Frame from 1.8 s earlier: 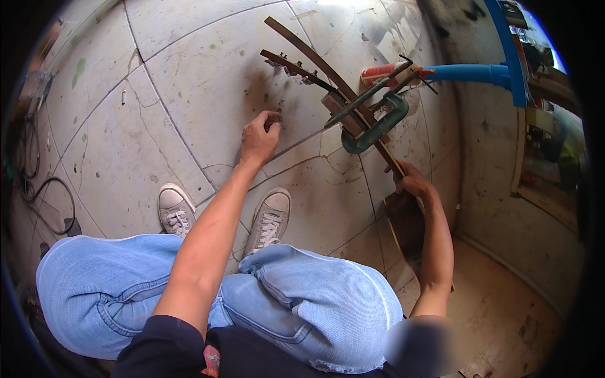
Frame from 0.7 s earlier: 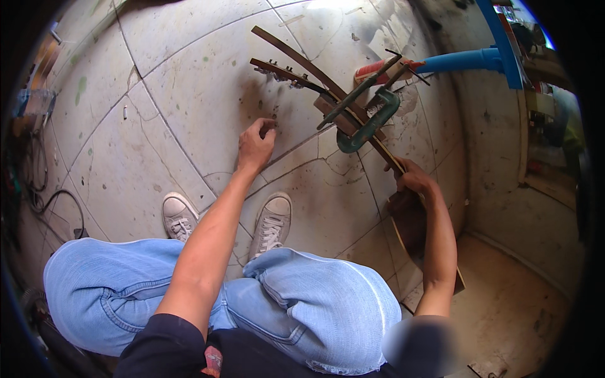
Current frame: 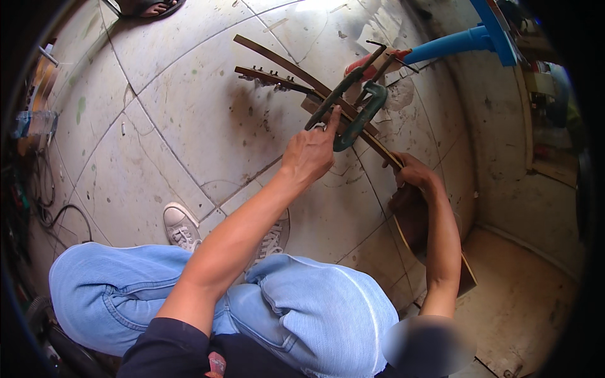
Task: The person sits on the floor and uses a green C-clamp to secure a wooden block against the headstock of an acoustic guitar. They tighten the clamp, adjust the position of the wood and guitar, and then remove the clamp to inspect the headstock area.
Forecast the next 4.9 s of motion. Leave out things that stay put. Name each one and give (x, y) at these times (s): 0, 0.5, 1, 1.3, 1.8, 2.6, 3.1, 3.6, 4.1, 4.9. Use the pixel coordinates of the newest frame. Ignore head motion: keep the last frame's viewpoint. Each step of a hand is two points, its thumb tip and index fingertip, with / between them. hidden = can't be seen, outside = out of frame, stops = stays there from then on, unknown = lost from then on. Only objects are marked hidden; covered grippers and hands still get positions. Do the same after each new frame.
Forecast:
acoustic guitar with clamped wooden blocks: (382, 151) (381, 151) (381, 151) (380, 151) (378, 151) (374, 147) (378, 149) (383, 153) (380, 165) (440, 234)
left hand: (321, 146)/(335, 108) (316, 144)/(337, 112) (323, 143)/(335, 113) (320, 142)/(335, 112) (318, 146)/(321, 134) (310, 93)/(310, 92) (310, 93)/(311, 92) (311, 90)/(313, 91) (298, 108)/(301, 104) (469, 249)/(472, 223)
right hand: (400, 183)/(387, 168) (399, 183)/(387, 168) (398, 183)/(386, 168) (398, 184)/(386, 168) (399, 183)/(386, 168) (401, 188)/(390, 171) (401, 187)/(389, 172) (400, 188)/(386, 170) (398, 197)/(385, 178) (452, 259)/(460, 237)

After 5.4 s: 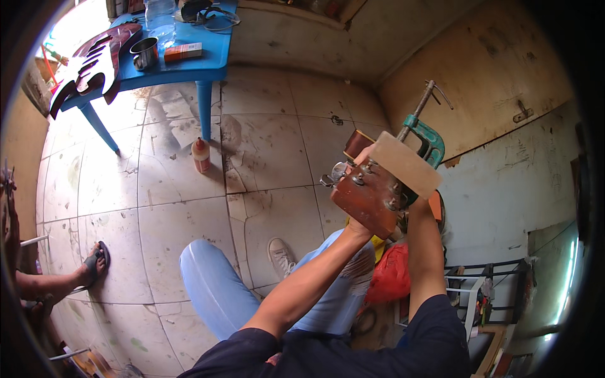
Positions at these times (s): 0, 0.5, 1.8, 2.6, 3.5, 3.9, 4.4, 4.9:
acoustic guitar with clamped wooden blocks: (373, 175) (391, 187) (401, 187) (428, 195) (418, 198) (422, 208) stops
left hand: (384, 197)/(384, 182) (405, 197)/(402, 182) (412, 200)/(409, 189) (427, 213)/(425, 205) (425, 231)/(425, 222) (426, 253)/(430, 239) (429, 262)/(424, 230) (425, 263)/(421, 223)
right hand: (388, 167)/(385, 159) (402, 168)/(403, 163) (429, 221)/(423, 202) unknown

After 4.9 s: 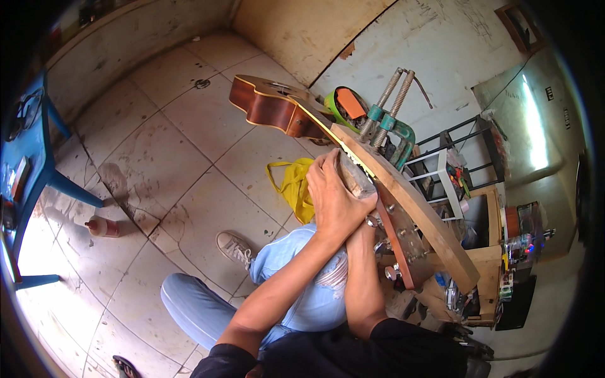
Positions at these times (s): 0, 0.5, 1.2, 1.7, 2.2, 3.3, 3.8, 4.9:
acoustic guitar with clamped wooden blocks: (329, 133) (327, 135) (331, 137) (329, 137) (330, 136) (325, 132) (315, 123) (246, 109)
left hand: (368, 191)/(334, 150) (373, 191)/(340, 150) (375, 193)/(358, 162) (370, 190)/(360, 169) (353, 189)/(357, 164) (351, 166)/(329, 146) (334, 143)/(317, 113) (210, 118)/(187, 73)
right hand: (385, 189)/(369, 170) (387, 188)/(369, 168) (388, 189)/(369, 169) (387, 188)/(367, 169) (385, 182)/(363, 162) (380, 169)/(354, 148) (373, 154)/(345, 133) (304, 117)/(290, 110)

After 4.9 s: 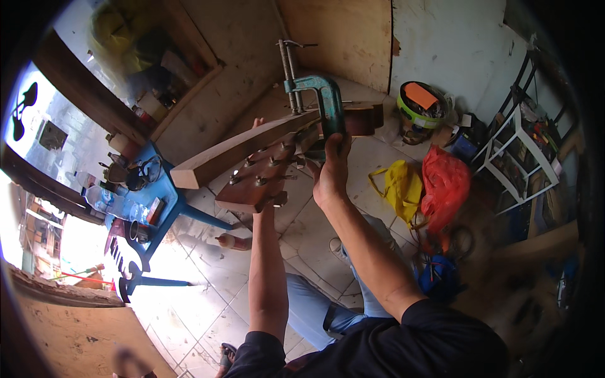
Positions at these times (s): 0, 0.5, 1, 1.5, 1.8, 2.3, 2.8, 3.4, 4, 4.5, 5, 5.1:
acoustic guitar with clamped wooden blocks: (307, 140) (308, 138) (315, 135) (316, 134) (312, 136) (310, 134) (303, 135) (290, 141) (289, 143) (300, 157) (305, 168) (307, 172)
left hand: (286, 153)/(264, 128) (272, 143)/(270, 109) (292, 140)/(282, 108) (280, 138)/(275, 108) (265, 140)/(268, 110) (261, 143)/(265, 113) (282, 149)/(256, 115) (281, 159)/(244, 126) (264, 172)/(238, 148) (261, 176)/(267, 169) (252, 227)/(261, 215) (259, 235)/(265, 227)
right hand: (341, 132)/(344, 129) (345, 133)/(348, 127) (356, 130)/(351, 123) (352, 130)/(346, 124) (344, 131)/(348, 126) (342, 131)/(345, 127) (330, 126)/(338, 120) (310, 131)/(331, 120) (280, 147)/(310, 132) (282, 170)/(304, 157) (280, 227)/(302, 208) (285, 236)/(308, 216)

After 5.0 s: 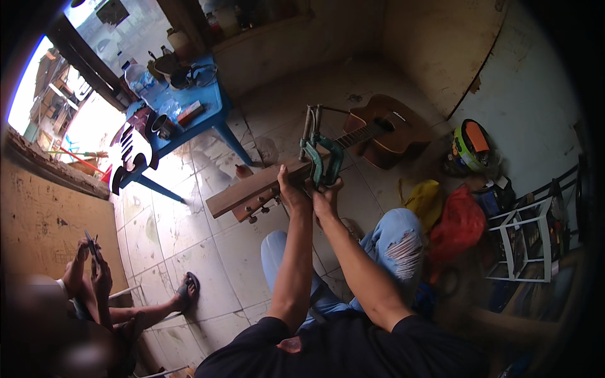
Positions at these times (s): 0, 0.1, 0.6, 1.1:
acoustic guitar with clamped wooden blocks: (355, 138) (355, 143) (351, 168) (353, 176)
left hand: (283, 167)/(294, 161) (283, 179)/(292, 174) (278, 219)/(282, 217) (282, 231)/(284, 226)
right hand: (306, 181)/(332, 174) (304, 192)/(333, 184) (297, 225)/(316, 217) (297, 238)/(328, 226)

